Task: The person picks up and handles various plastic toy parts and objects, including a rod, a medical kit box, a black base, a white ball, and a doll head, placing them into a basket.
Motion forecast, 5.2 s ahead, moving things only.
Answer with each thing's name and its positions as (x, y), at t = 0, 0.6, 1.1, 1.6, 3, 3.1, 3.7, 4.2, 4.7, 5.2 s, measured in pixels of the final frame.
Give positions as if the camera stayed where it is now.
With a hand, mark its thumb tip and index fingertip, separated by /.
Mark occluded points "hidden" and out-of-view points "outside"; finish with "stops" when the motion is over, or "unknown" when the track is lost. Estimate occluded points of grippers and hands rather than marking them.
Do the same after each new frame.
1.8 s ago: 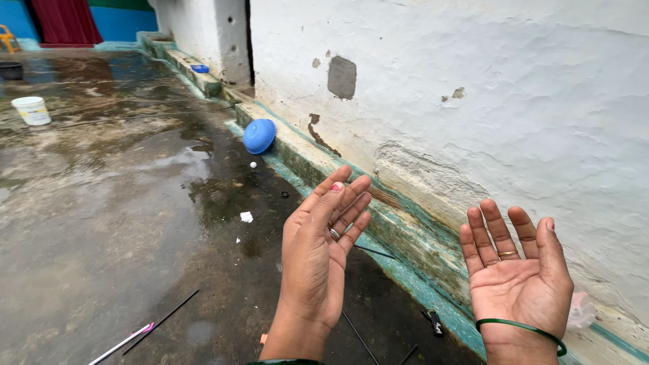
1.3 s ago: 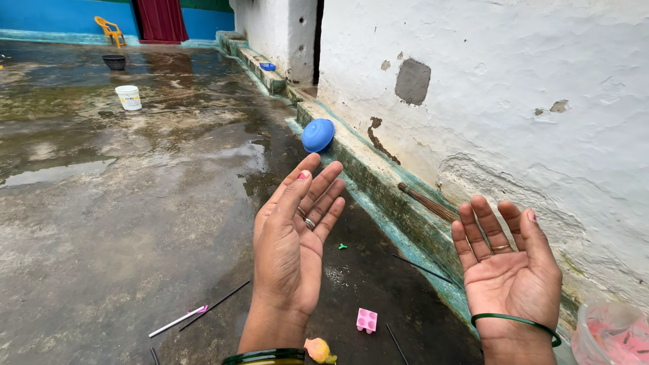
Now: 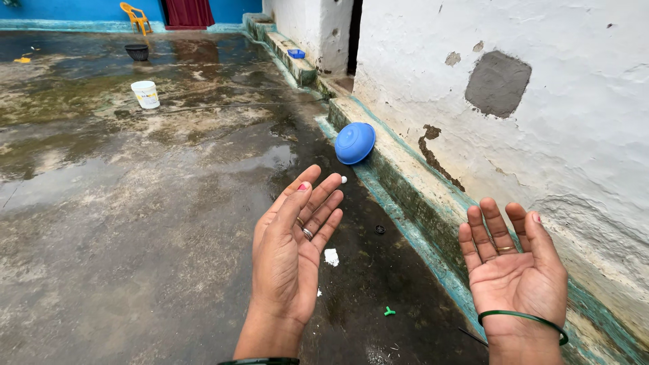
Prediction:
white ball: (344, 179) (344, 179) (344, 179) (344, 179) hidden hidden hidden (355, 168) (359, 156) (377, 129)
left hand: (300, 186)/(315, 170) (313, 110)/(321, 108) (295, 75)/(303, 75) (297, 53)/(304, 54) (333, 75)/(336, 78) (334, 79)/(338, 83) (336, 122)/(339, 126) (348, 143)/(347, 151) (348, 124)/(352, 131) (367, 88)/(370, 91)
right hand: (535, 218)/(511, 214) (435, 138)/(425, 138) (391, 92)/(384, 93) (374, 69)/(369, 70) (365, 83)/(363, 85) (365, 87)/(364, 90) (354, 130)/(353, 134) (352, 148)/(353, 152) (356, 133)/(357, 136) (378, 105)/(379, 112)

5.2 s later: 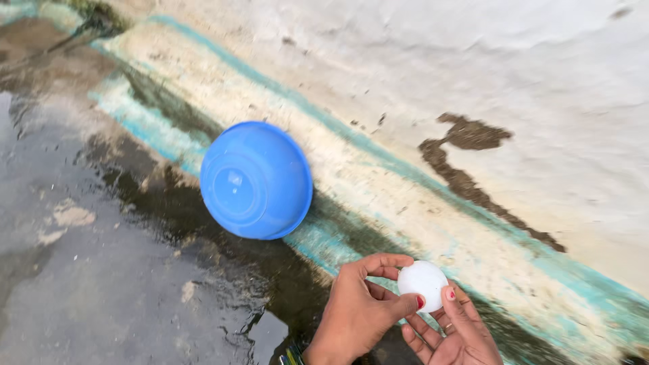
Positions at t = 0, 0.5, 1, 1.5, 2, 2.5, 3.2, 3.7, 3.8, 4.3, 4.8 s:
white ball: (422, 286) outside hidden hidden hidden hidden hidden hidden hidden hidden hidden

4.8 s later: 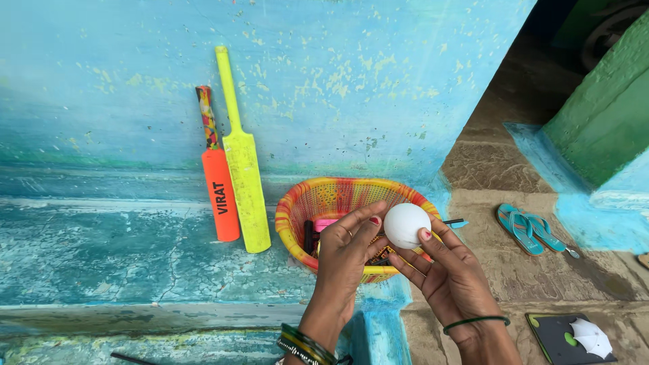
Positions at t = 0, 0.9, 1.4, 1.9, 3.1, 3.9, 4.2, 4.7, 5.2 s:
left hand: (376, 218)/(385, 205) (335, 201)/(333, 195) (189, 224)/(195, 203) unknown
right hand: (426, 236)/(416, 220) (389, 199)/(382, 203) (327, 162)/(319, 163) (102, 257)/(93, 247) unknown

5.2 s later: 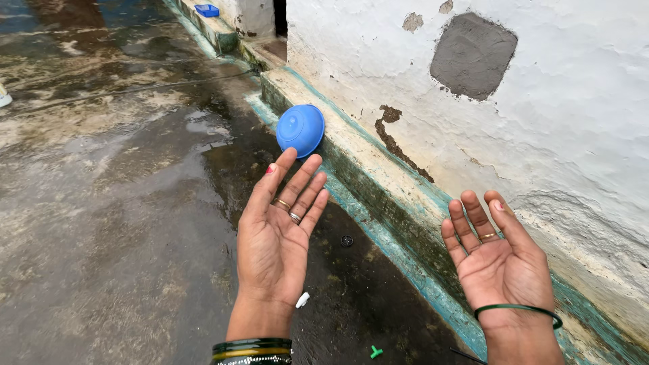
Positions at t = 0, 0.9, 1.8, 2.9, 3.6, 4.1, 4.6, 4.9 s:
round black plastic base: (347, 241) (347, 241) (347, 241) (400, 215) (478, 185) (642, 293) hidden hidden
left hand: (271, 170)/(293, 153) (341, 124)/(347, 128) (355, 181)/(356, 193) (384, 173)/(386, 173) (455, 124)/(462, 125) (579, 166)/(607, 178) outside unknown
right hand: (497, 206)/(492, 198) (434, 158)/(428, 155) (374, 186)/(373, 192) (396, 189)/(405, 190) (475, 156)/(490, 162) (615, 215)/outside unknown

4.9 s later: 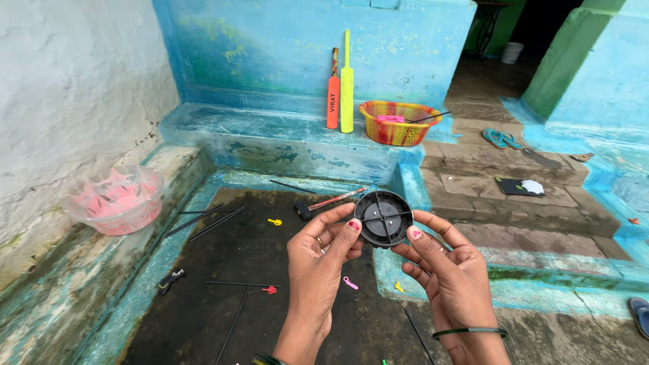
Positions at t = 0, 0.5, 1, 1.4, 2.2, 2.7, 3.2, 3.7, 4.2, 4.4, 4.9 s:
round black plastic base: (383, 219) (412, 166) (439, 132) (435, 118) (418, 111) (419, 108) hidden hidden hidden hidden hidden
left hand: (356, 224)/(354, 207) (395, 152)/(392, 146) (431, 118)/(427, 114) (426, 104)/(423, 104) (410, 100)/(409, 100) (407, 102)/(404, 104) (392, 69)/(388, 72) (361, 55)/(354, 57) (340, 55)/(327, 56) (337, 55)/(321, 57) (345, 66)/(325, 71)
right hand: (415, 233)/(413, 215) (434, 159)/(435, 152) (464, 121)/(463, 119) (455, 107)/(454, 107) (428, 105)/(431, 107) (429, 107)/(429, 110) (404, 83)/(400, 86) (372, 59)/(367, 59) (332, 51)/(327, 50) (317, 51)/(310, 51) (284, 70)/(274, 70)

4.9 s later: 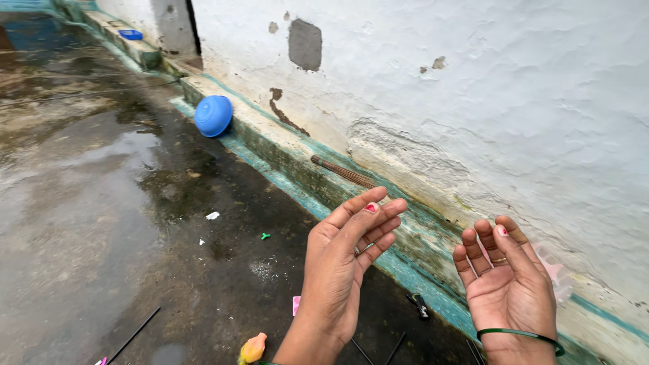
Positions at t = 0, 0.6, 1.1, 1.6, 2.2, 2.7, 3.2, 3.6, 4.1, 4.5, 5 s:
doll head with yellow hair: (253, 349) (253, 349) (253, 349) (253, 349) (243, 329) (245, 320) (260, 225) (284, 156) (389, 238) outside hidden
left hand: (373, 203)/(385, 191) (217, 166)/(232, 158) (181, 169)/(194, 167) (190, 252)/(198, 252) (232, 299)/(232, 304) (227, 292)/(230, 292) (224, 197)/(229, 191) (246, 127)/(258, 128) (350, 156)/(374, 196) (507, 313)/(526, 344) unknown
right hand: (505, 235)/(501, 221) (365, 191)/(363, 185) (283, 197)/(282, 195) (243, 275)/(244, 275) (243, 317)/(252, 319) (242, 297)/(249, 299) (249, 194)/(253, 195) (291, 134)/(301, 125) (364, 238)/(388, 194) outside unknown

